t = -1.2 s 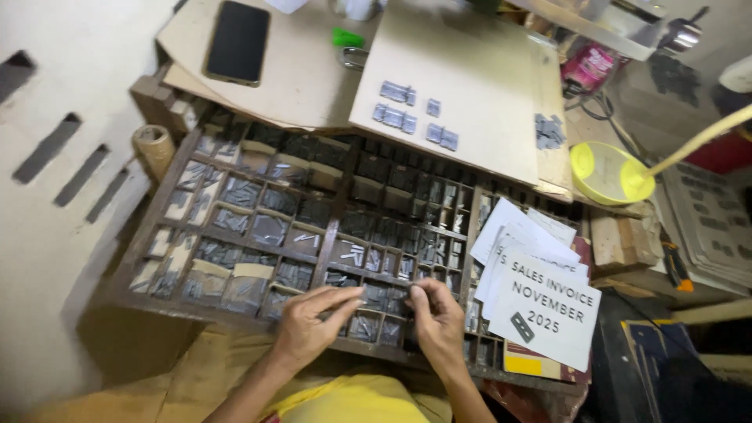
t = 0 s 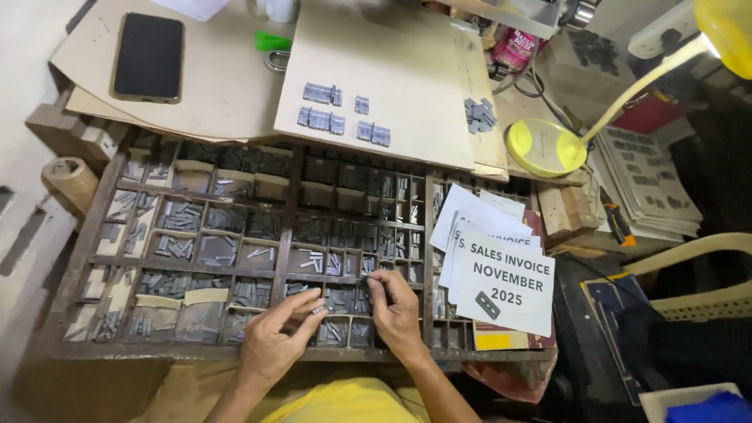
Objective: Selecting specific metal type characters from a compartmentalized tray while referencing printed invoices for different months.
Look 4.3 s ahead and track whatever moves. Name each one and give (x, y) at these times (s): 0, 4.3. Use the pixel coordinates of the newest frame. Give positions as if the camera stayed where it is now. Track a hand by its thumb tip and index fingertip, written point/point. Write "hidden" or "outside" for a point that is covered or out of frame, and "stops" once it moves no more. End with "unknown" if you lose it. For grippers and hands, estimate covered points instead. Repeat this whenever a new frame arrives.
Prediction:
short row of metal type: (318, 308) (388, 110)

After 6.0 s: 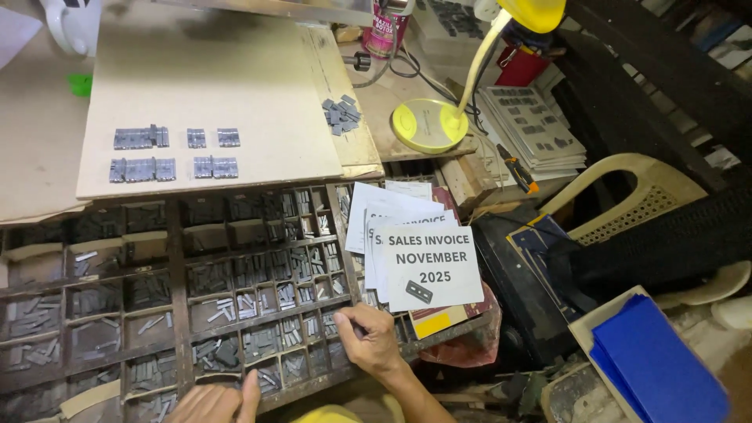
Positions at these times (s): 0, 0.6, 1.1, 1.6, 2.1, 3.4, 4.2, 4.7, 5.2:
dark razor blade: (418, 291) (418, 291) (417, 289) (495, 274) hidden hidden (447, 287) stops
November sales invoice sheet: (431, 267) (431, 267) (431, 267) (435, 270) (445, 272) (488, 245) hidden hidden hidden
invoice sheet stack with December page: (383, 220) (383, 220) (383, 220) (383, 220) (390, 237) (410, 270) (415, 254) (402, 262) (402, 262)
left hand: (261, 379)/outside (262, 380)/outside (262, 378)/(238, 418) (370, 339)/(372, 318) (387, 313)/(385, 287) (367, 260)/(368, 253) (358, 250)/(339, 228) outside outside
right hand: (339, 318)/(338, 331) (339, 320)/(336, 327) (408, 299)/(407, 276) (500, 262)/(488, 263) (489, 267)/(490, 267) (506, 276)/(506, 276) (481, 255)/(484, 246) (277, 334)/(281, 335) outside

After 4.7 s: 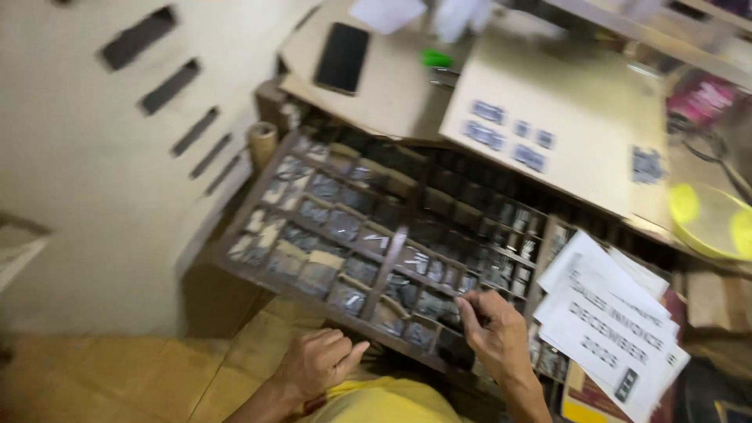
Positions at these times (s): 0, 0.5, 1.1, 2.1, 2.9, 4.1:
small bunch of metal type pieces: hidden hidden hidden (337, 312) hidden (353, 326)
left hand: (365, 346)/(331, 364) (329, 346)/(301, 371) (310, 321)/(285, 346) (334, 326)/(334, 307) (351, 363)/(366, 342) (350, 343)/(350, 324)
right hand: (461, 304)/(461, 307) (326, 287)/(329, 289) (319, 283)/(322, 278) (368, 316)/(374, 287) (399, 320)/(390, 305) (403, 321)/(398, 319)

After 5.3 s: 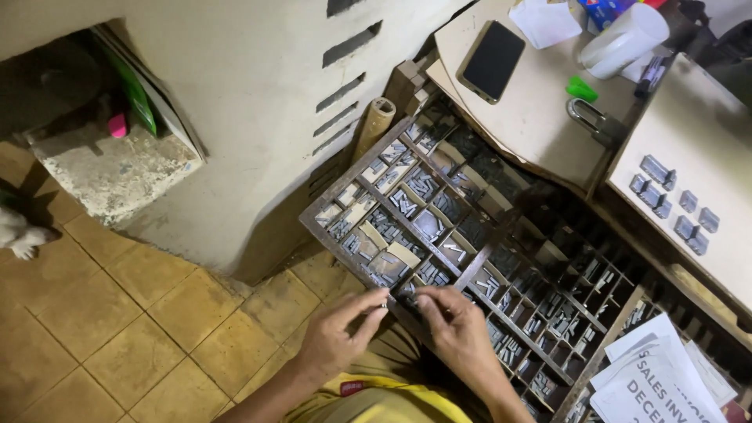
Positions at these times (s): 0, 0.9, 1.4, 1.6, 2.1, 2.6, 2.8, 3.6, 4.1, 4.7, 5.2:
small bunch of metal type pieces: (384, 302) (393, 313) (411, 335) (423, 344) (460, 339) (489, 344) (490, 346) (477, 344) (475, 341) (464, 347) (448, 344)
left hand: (381, 312)/(386, 294) (393, 323)/(391, 300) (407, 345)/(411, 320) (417, 357)/(422, 333) (414, 301)/(417, 293) (413, 301)/(412, 307) (444, 327)/(443, 331) (466, 347)/(473, 335) (466, 344)/(479, 328) (458, 354)/(466, 333) (442, 350)/(457, 330)
right hand: (424, 304)/(414, 298) (447, 310)/(441, 301) (415, 346)/(411, 332) (430, 353)/(423, 346) (467, 344)/(459, 341) (495, 350)/(486, 348) (498, 354)/(489, 351) (482, 359)/(475, 349) (473, 352)/(467, 344) (470, 354)/(458, 349) (454, 350)/(440, 347)

